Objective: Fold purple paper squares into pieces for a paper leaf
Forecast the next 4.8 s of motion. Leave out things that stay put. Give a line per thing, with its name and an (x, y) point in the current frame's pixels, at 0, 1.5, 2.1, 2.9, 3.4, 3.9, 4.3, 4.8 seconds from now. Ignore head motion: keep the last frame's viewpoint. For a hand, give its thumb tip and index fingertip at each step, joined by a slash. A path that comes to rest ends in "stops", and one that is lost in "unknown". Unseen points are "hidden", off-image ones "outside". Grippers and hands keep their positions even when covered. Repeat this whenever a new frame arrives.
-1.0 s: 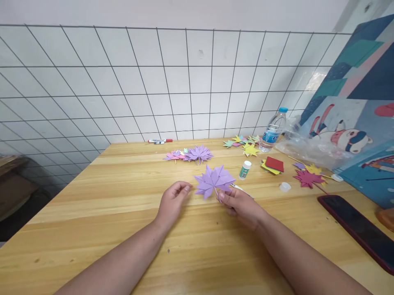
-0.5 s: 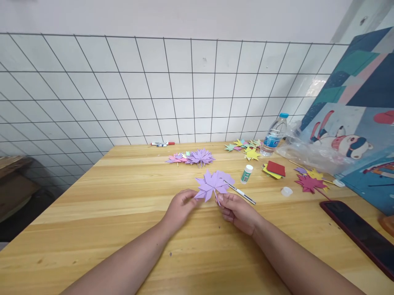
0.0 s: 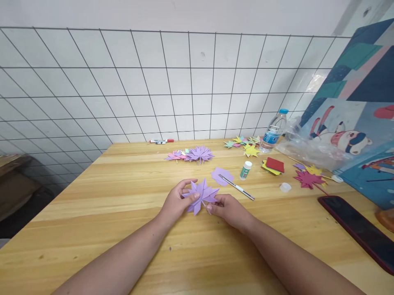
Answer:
purple paper leaf: (201, 196) (200, 153) stops
green and white glue stick: (246, 170) (246, 170) (246, 170) (290, 203) (225, 180) (210, 187) (206, 185) (207, 184)
thin pen: (237, 188) hidden (230, 183) (251, 179) stops
left hand: (199, 193)/(197, 181) (184, 182)/(186, 178) (185, 182)/(189, 182) (186, 185)/(191, 189) (217, 191)/(219, 177) (212, 187)/(212, 184) (207, 180)/(207, 178) (210, 183)/(211, 181)
right hand: (206, 207)/(203, 209) (210, 156)/(210, 158) (235, 185)/(231, 181) (286, 197)/(295, 202) (226, 190)/(233, 193) (213, 201)/(215, 187) (215, 197)/(212, 180) (219, 198)/(215, 177)

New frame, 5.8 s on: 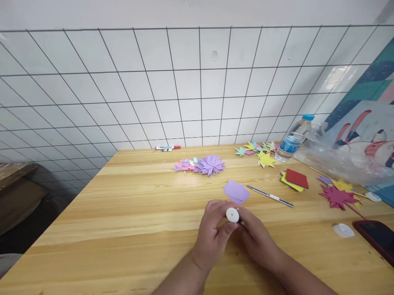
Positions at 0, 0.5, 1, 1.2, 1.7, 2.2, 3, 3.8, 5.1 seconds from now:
green and white glue stick: (233, 216) (233, 219) (228, 212) (227, 212) (228, 209) (226, 210) (228, 210) (226, 208) (231, 214)
left hand: (237, 223)/(241, 209) (233, 224)/(239, 211) (226, 216)/(230, 203) (224, 213)/(230, 203) (225, 206)/(228, 202) (221, 204)/(228, 200) (219, 202)/(227, 199) (223, 204)/(225, 198) unknown
right hand: (236, 223)/(226, 211) (236, 221)/(233, 208) (235, 223)/(225, 210) (235, 222)/(225, 221) (235, 219)/(228, 211) (238, 218)/(227, 233) (237, 213)/(227, 218) (233, 220)/(230, 211) (236, 212)/(234, 227)

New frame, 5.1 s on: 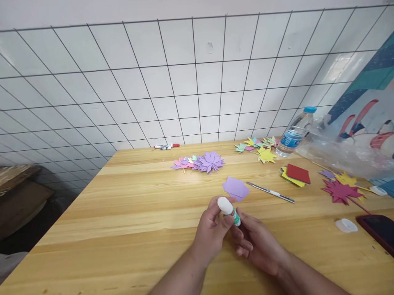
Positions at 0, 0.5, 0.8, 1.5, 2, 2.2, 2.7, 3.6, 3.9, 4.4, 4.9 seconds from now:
green and white glue stick: (229, 211) (229, 207) (220, 213) (219, 210) (222, 211) (226, 218) (240, 236) (222, 204) stops
right hand: (234, 209)/(232, 224) (233, 209)/(231, 223) (231, 210)/(229, 222) (231, 213)/(222, 230) (230, 213)/(221, 224) (232, 214)/(227, 219) (229, 219)/(229, 233) (231, 217)/(230, 210) (229, 219)/(225, 201) (232, 215)/(224, 199) (228, 220)/(220, 211)

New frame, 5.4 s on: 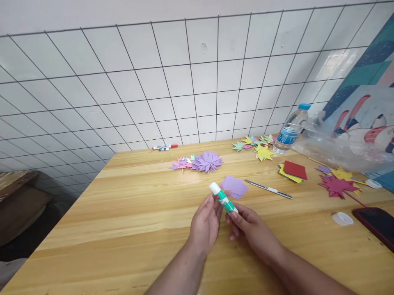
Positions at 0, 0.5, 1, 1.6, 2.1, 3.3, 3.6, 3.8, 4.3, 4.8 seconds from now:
green and white glue stick: (223, 199) (220, 203) (221, 204) (222, 203) (221, 205) (224, 201) (225, 202) (225, 202) (224, 202) (248, 195)
left hand: (213, 196)/(221, 191) (219, 200)/(218, 193) (222, 201)/(217, 199) (222, 200)/(221, 195) (223, 202)/(220, 200) (220, 200)/(223, 195) (221, 200)/(221, 195) (221, 201)/(221, 196) (224, 203)/(220, 198) (233, 211)/(227, 195)
right hand: (229, 213)/(222, 213) (227, 217)/(221, 209) (226, 218)/(220, 210) (227, 216)/(220, 209) (226, 219)/(220, 204) (229, 214)/(221, 204) (229, 216)/(222, 202) (229, 216)/(222, 202) (230, 217)/(225, 199) (247, 200)/(245, 191)

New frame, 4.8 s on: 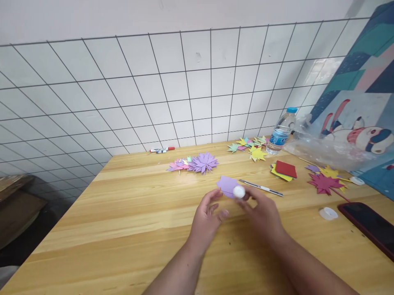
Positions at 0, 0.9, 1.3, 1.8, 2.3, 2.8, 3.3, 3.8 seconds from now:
green and white glue stick: (241, 193) (256, 180) (259, 180) stops
purple paper square: (228, 185) (228, 185) (228, 185) (229, 188) (213, 206) (211, 205) (217, 209) (222, 207)
left hand: (226, 208)/(221, 193) (216, 200)/(220, 202) (210, 200)/(214, 203) (210, 204)/(214, 211) (208, 203)/(216, 207) (214, 208)/(214, 204) (222, 214)/(223, 216) (223, 214)/(224, 218)
right hand: (240, 198)/(238, 189) (255, 186)/(255, 182) (254, 188)/(256, 173) (237, 192)/(237, 198) (229, 212)/(222, 214) (222, 215)/(215, 214) (224, 207)/(226, 209) (225, 207)/(221, 198)

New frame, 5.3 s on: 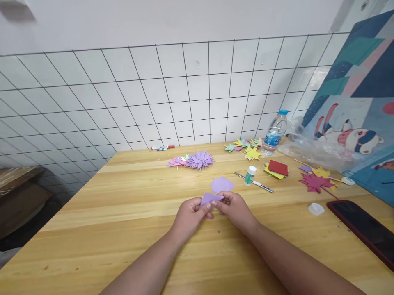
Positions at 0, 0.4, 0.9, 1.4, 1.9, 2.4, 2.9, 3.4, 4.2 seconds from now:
purple paper square: (211, 198) (210, 198) (210, 200) (209, 199) (207, 199) (210, 199) (222, 188) (213, 194) (213, 203)
left hand: (212, 204)/(212, 210) (212, 204)/(214, 206) (211, 206)/(215, 207) (212, 205)/(213, 209) (212, 203)/(213, 206) (211, 204)/(211, 208) (205, 197)/(206, 199) (211, 202)/(209, 212) (206, 196)/(210, 205)
right hand: (212, 202)/(214, 203) (211, 204)/(216, 206) (211, 203)/(219, 207) (212, 202)/(217, 208) (215, 198)/(213, 205) (211, 205)/(213, 207) (228, 183)/(226, 191) (230, 182)/(225, 187) (223, 203)/(212, 203)

